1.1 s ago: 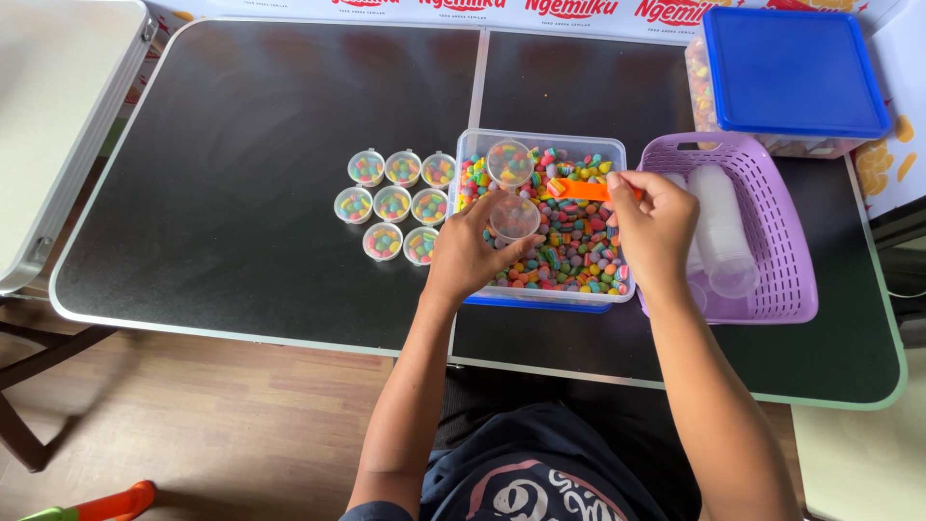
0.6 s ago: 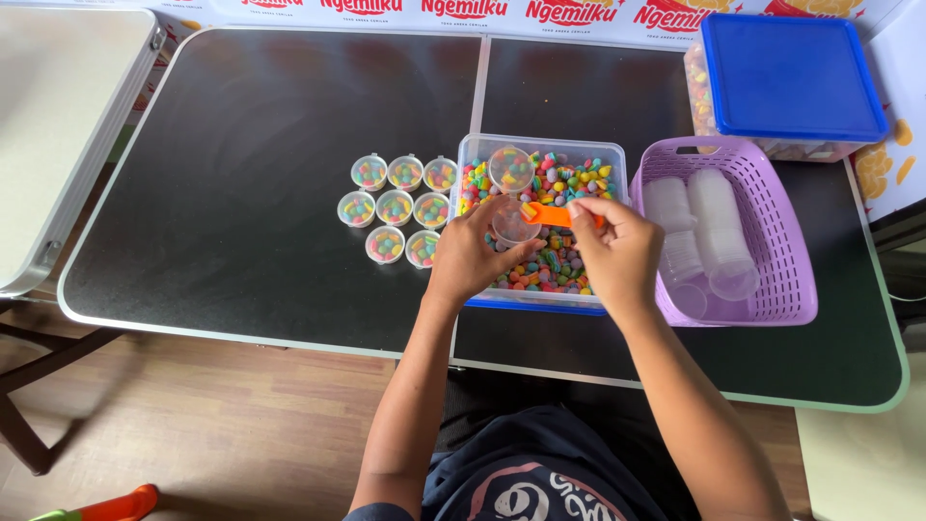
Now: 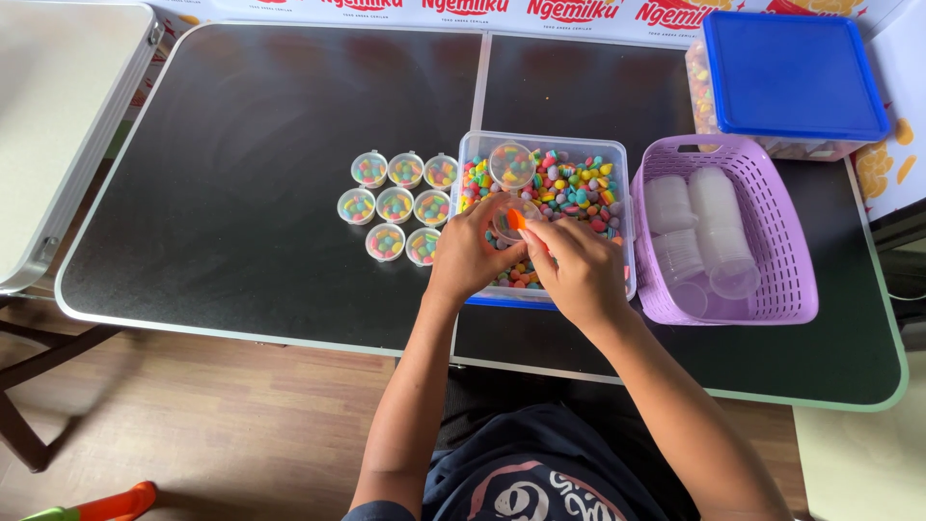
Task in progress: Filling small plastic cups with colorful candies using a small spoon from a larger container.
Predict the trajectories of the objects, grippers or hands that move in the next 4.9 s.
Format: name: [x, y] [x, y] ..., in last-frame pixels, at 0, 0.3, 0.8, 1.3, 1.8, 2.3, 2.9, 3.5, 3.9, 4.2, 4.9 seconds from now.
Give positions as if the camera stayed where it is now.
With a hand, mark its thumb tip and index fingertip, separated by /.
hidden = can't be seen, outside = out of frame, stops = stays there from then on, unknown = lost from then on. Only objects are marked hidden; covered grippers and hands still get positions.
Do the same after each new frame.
small orange spoon: [518, 221] [527, 218] [531, 222] [532, 224] [594, 213] [590, 243] [571, 266] [546, 266] [549, 257] [550, 259] [608, 219]
right hand: [526, 232]/[526, 223] [538, 220]/[539, 214] [543, 213]/[545, 209] [539, 209]/[542, 202] [618, 204]/[620, 196] [603, 239]/[606, 233] [580, 263]/[581, 258] [569, 257]/[566, 269] [548, 241]/[573, 247] [541, 236]/[556, 244] [623, 190]/[623, 190]

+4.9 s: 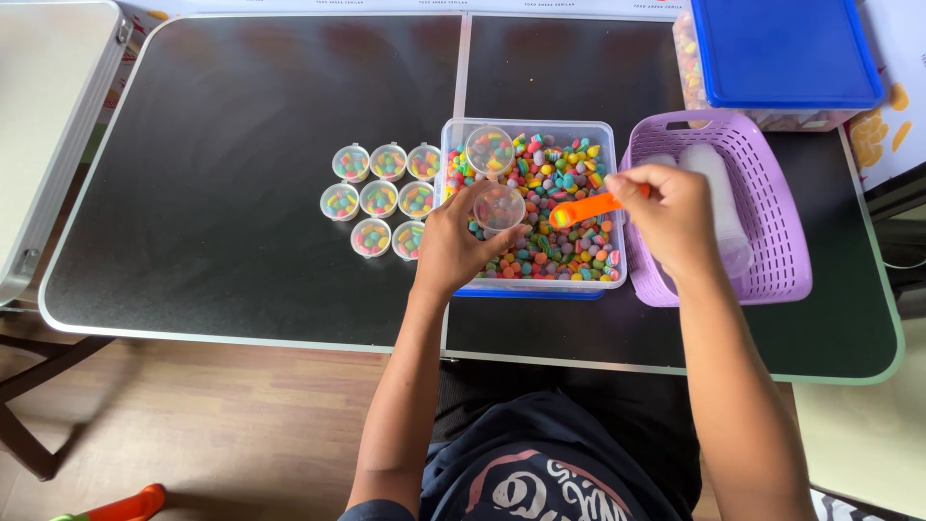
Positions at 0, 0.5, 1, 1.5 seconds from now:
small orange spoon: [595, 205] [544, 201] [513, 207] [509, 215]
yellow candy: [561, 217] [520, 205] hidden hidden
right hand: [609, 175]/[608, 174] [547, 181]/[547, 179] [528, 205]/[521, 198] [523, 208]/[525, 198]

